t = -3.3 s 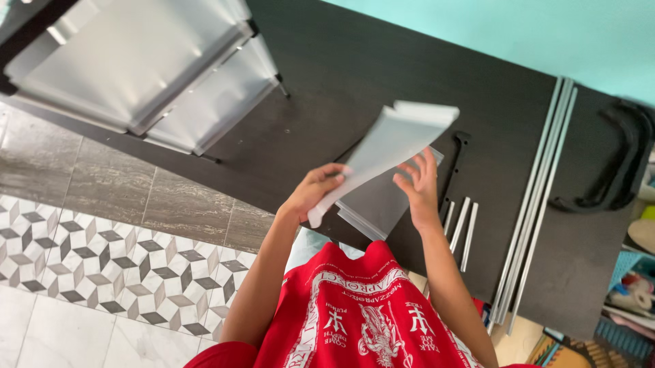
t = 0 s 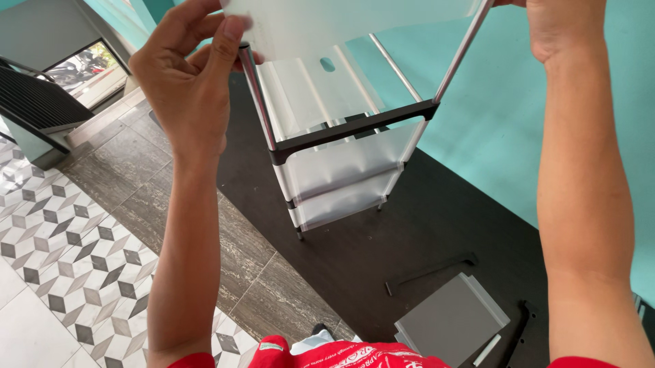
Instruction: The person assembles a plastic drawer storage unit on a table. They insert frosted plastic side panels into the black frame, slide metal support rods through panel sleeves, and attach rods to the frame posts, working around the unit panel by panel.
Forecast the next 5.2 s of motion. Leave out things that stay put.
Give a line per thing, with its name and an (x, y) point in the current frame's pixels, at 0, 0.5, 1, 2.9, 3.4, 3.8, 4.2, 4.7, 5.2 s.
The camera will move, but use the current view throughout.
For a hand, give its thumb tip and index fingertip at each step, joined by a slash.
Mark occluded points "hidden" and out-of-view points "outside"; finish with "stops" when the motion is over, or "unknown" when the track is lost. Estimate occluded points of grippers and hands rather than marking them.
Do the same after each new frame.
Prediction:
frosted plastic side panel: (353, 18) (351, 13) (346, 8) (339, 3) (331, 5) outside outside outside outside
left hand: (233, 22)/outside (230, 21)/outside (231, 22)/outside (222, 30)/(208, 7) (231, 19)/(221, 4) (254, 31)/(237, 3) (217, 14)/outside (235, 7)/outside outside

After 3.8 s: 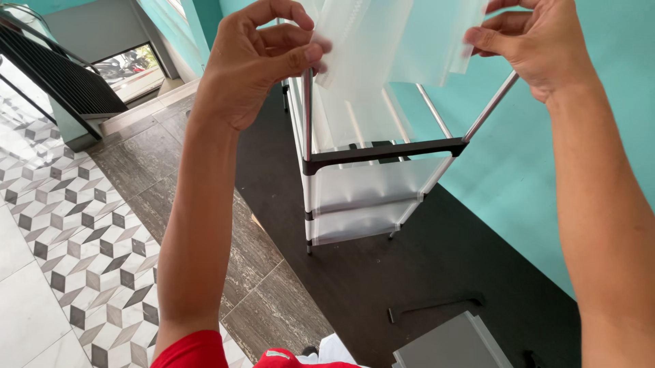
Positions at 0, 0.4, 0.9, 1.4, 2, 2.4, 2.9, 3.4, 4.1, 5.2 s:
frosted plastic side panel: (397, 36) (399, 30) (392, 12) (383, 12) (369, 23) (370, 20) (380, 23) (413, 15) (417, 18) (407, 31)
left hand: (316, 52)/(306, 26) (291, 34)/outside (302, 29)/(288, 20) (273, 19)/(271, 6) (307, 50)/(283, 33) (301, 45)/(292, 41) (287, 46)/(297, 21) (304, 33)/(311, 14) (284, 7)/outside (291, 2)/outside
right hand: (475, 29)/(489, 11) outside outside (511, 1)/outside (512, 11)/(508, 7) (518, 14)/(507, 18) (522, 15)/(511, 14) (538, 10)/outside (550, 20)/outside (532, 21)/(524, 19)

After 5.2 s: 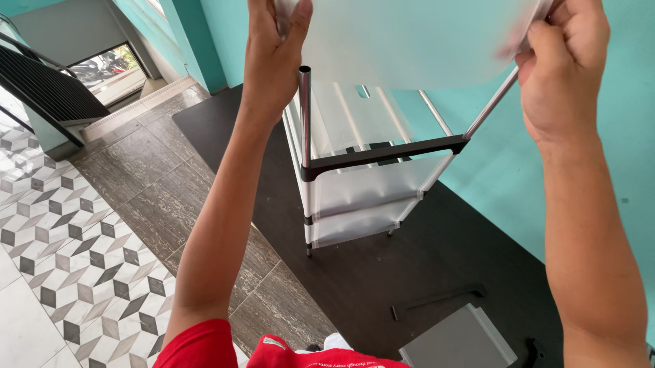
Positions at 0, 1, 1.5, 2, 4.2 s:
frosted plastic side panel: (409, 36) (431, 43) (437, 44) (439, 45) (369, 53)
left hand: (294, 8)/outside (309, 2)/(307, 37) (317, 14)/(309, 38) (325, 16)/(322, 29) (493, 62)/(503, 47)
right hand: (530, 25)/(524, 22) (583, 24)/(548, 53) (598, 28)/(566, 55) (587, 23)/(557, 54) (563, 26)/(535, 33)

